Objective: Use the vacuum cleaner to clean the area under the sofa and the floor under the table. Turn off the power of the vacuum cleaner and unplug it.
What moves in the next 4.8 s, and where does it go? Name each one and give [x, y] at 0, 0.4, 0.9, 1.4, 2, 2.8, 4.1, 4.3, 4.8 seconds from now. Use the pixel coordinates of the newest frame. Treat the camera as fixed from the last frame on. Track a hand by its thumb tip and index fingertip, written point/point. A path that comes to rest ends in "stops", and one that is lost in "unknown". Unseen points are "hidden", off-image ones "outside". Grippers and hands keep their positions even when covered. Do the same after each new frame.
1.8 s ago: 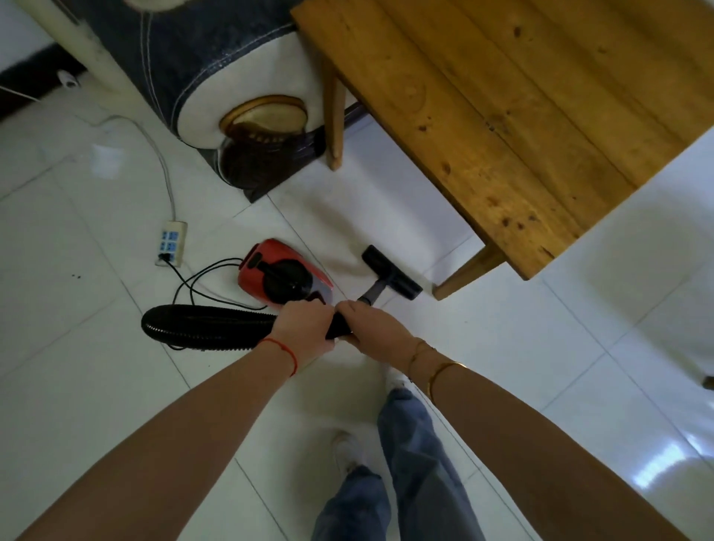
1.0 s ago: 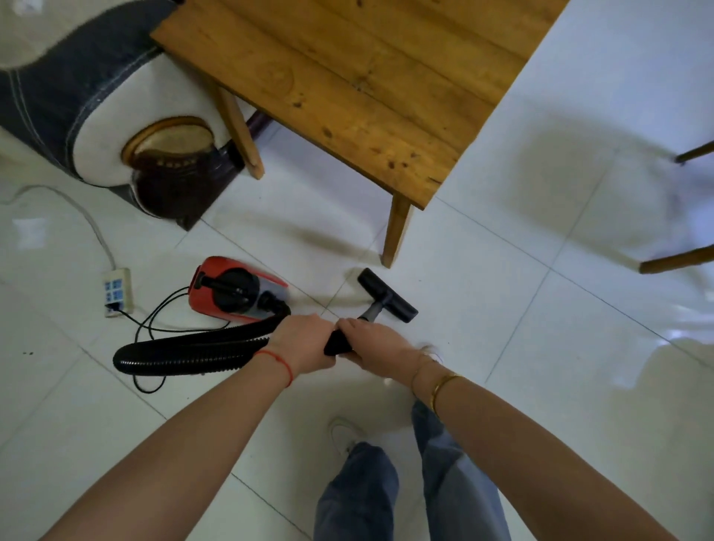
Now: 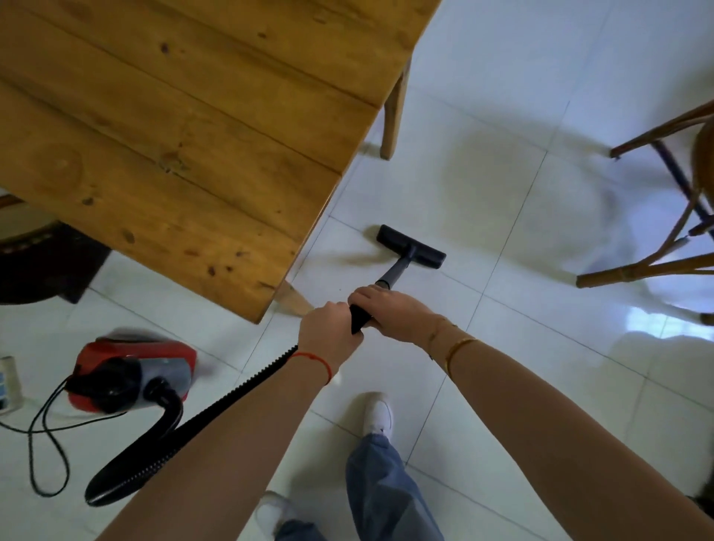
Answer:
black vacuum hose with wand and floor nozzle: [358, 316] [377, 275] [336, 332] [309, 398] [360, 290] [382, 227] [144, 472] [97, 467] [33, 421]
left hand: [352, 323]/[343, 321] [375, 278]/[365, 280] [333, 336]/[322, 339] [303, 411]/[292, 404] [358, 295]/[346, 295] [390, 229]/[370, 229] [17, 507]/[16, 477] outside outside
right hand: [364, 318]/[351, 305] [382, 278]/[367, 266] [347, 335]/[328, 322] [318, 402]/[299, 387] [370, 294]/[352, 284] [391, 229]/[374, 219] [165, 471]/[162, 457] [129, 464]/[126, 445] [59, 431]/[65, 402]

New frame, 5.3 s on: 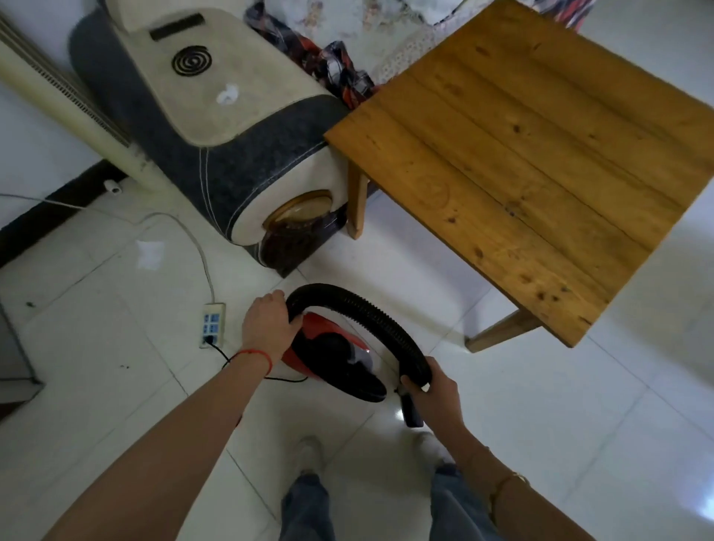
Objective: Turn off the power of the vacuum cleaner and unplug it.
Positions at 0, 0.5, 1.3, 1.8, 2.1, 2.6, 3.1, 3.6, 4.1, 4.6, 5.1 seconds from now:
red and black vacuum cleaner body: [329, 348] [329, 348] [329, 348] [329, 348] [329, 348] [329, 348] [329, 348] [320, 352] [298, 321] [283, 297] [292, 295]
black vacuum hose with wand and floor nozzle: [415, 366] [389, 387] [379, 371] [370, 357] [363, 351] [353, 345] [352, 345] [354, 341] [328, 283] [300, 238] [301, 224]
left hand: [301, 312]/[282, 302] [313, 372]/[307, 369] [340, 392]/[338, 365] [324, 380]/[333, 353] [290, 368]/[291, 344] [289, 358]/[295, 332] [295, 359]/[296, 335] [318, 352]/[320, 346] [293, 319]/[297, 306] [274, 291]/[277, 279] [280, 290]/[281, 276]
right hand: [406, 377]/[410, 362] [376, 387]/[389, 379] [350, 391]/[386, 360] [354, 375]/[378, 352] [349, 367]/[373, 348] [343, 359]/[361, 343] [342, 359]/[359, 343] [344, 358]/[360, 340] [318, 305]/[335, 285] [291, 262]/[308, 243] [293, 249]/[309, 229]

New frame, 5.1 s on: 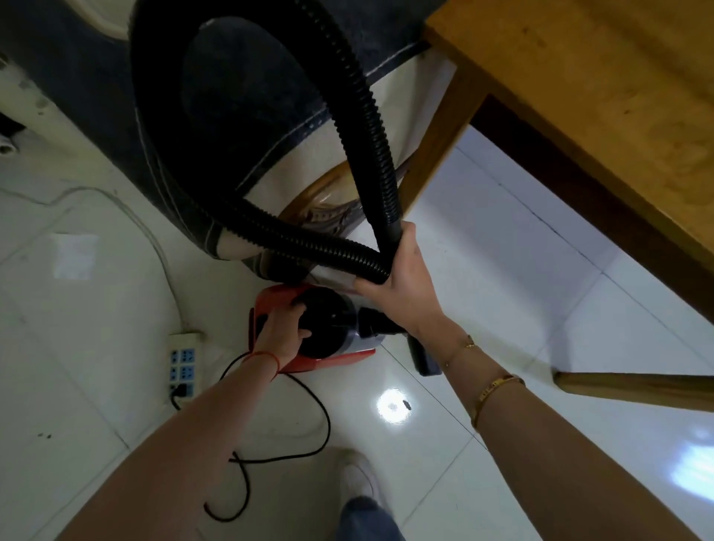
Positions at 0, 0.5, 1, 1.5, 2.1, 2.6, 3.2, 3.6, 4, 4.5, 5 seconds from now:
black vacuum hose with wand and floor nozzle: [387, 232] [387, 226] [421, 214] stops
black power cord with plug: [242, 461] [242, 461] [242, 461] [242, 461] [242, 461] [208, 456] [204, 454] [205, 456] [197, 476] [196, 467] [194, 463]
left hand: [306, 331]/[304, 304] [313, 331]/[312, 301] [262, 346]/[260, 308] [130, 421]/[126, 381] [177, 413]/[149, 393] [188, 400]/[163, 385] [191, 392]/[173, 386] [195, 394]/[172, 384] [212, 412]/[193, 403] [186, 402]/[191, 401] [187, 369]/[182, 362]
right hand: [351, 276]/[384, 238] [334, 289]/[408, 207] [328, 294]/[381, 222] [228, 373]/[229, 364] [174, 404]/[188, 389] [163, 394]/[176, 394] [164, 390]/[165, 403] [160, 389]/[172, 388] [178, 391]/[192, 392] [180, 382]/[194, 387] [202, 351]/[213, 358]

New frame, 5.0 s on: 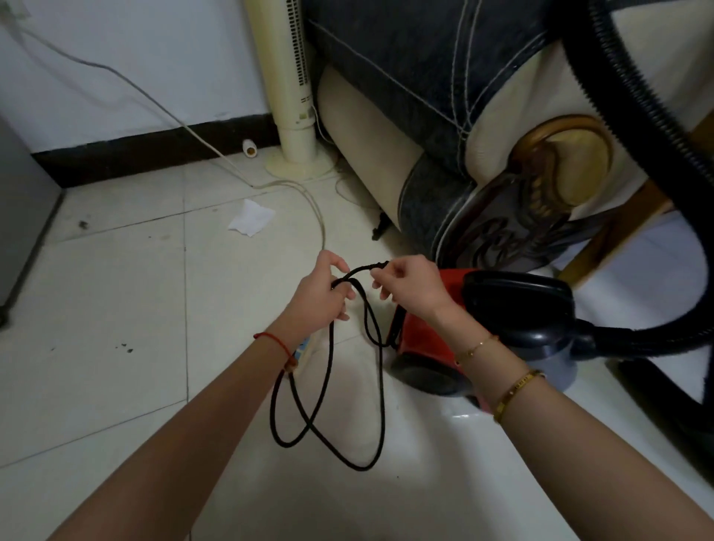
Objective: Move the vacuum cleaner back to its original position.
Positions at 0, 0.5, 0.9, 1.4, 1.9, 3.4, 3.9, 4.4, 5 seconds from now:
red and black vacuum cleaner body: [491, 332] [491, 332] [491, 344] [503, 339] [507, 332] [591, 123] hidden hidden hidden
black vacuum hose with wand and floor nozzle: [664, 145] [664, 145] [664, 145] outside outside hidden hidden hidden hidden
black power cord with plug: [329, 368] [446, 344] [466, 369] [516, 363] [498, 350] hidden hidden hidden hidden
left hand: [343, 285]/[346, 272] [464, 278]/[493, 248] [517, 308]/[518, 262] [541, 291]/[540, 268] [534, 290]/[539, 277] unknown
right hand: [372, 267]/[375, 285] [545, 210]/[551, 208] [623, 219]/outside [691, 195]/outside [696, 178]/outside unknown

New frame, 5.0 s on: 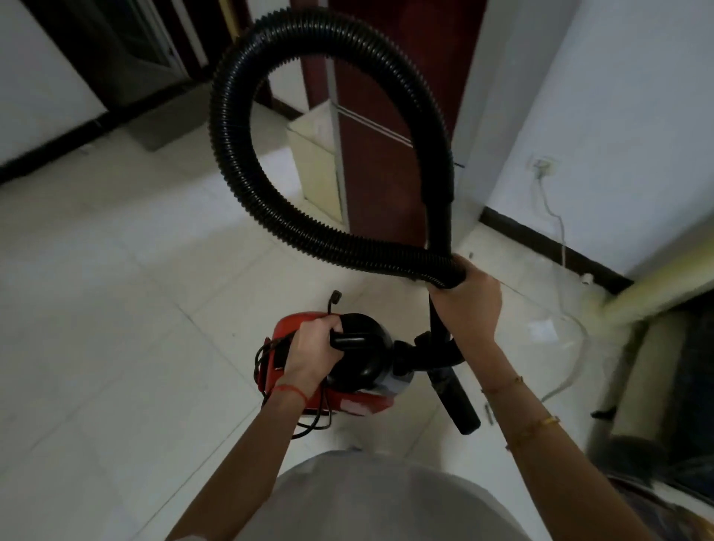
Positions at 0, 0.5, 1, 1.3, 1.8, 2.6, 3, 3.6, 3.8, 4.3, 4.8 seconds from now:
red and black vacuum cleaner body: [338, 364] [192, 280] [105, 201] [63, 177] outside outside outside outside outside outside outside
black vacuum hose with wand and floor nozzle: [440, 218] [215, 126] [83, 57] [28, 39] outside outside outside outside outside outside outside
black power cord with plug: [312, 413] [183, 317] [106, 229] [66, 202] outside outside outside outside outside outside outside
left hand: [330, 346]/[338, 344] [183, 268]/[186, 258] [89, 196]/[93, 187] [48, 172]/[49, 163] outside outside outside outside outside outside outside
right hand: [430, 278]/[439, 251] [227, 173]/[230, 161] [102, 95]/[106, 91] [51, 76]/[53, 69] outside outside outside outside outside outside outside

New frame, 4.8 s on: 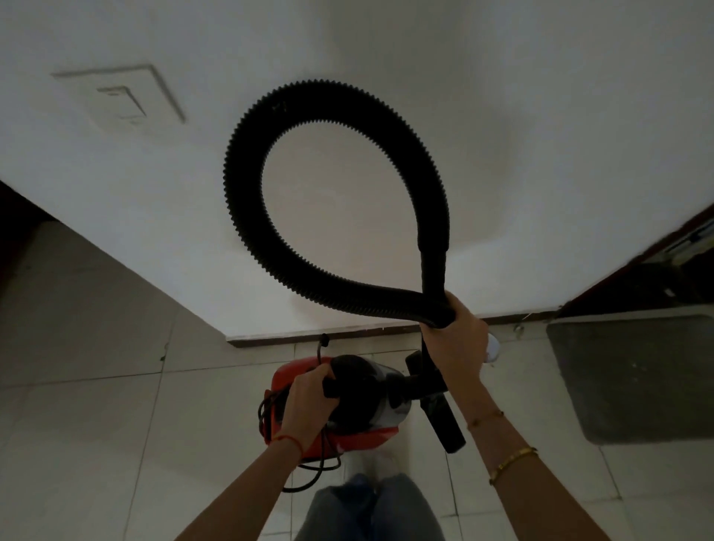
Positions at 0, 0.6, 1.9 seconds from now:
red and black vacuum cleaner body: [337, 405] [347, 374] [345, 368]
black vacuum hose with wand and floor nozzle: [433, 259] [407, 299] [382, 308]
black power cord with plug: [316, 460] [333, 405] [348, 387]
left hand: [333, 387]/[337, 387] [345, 372]/[346, 368] [350, 373]/[342, 357]
right hand: [425, 318]/[433, 292] [402, 330]/[404, 314] [370, 345]/[390, 316]

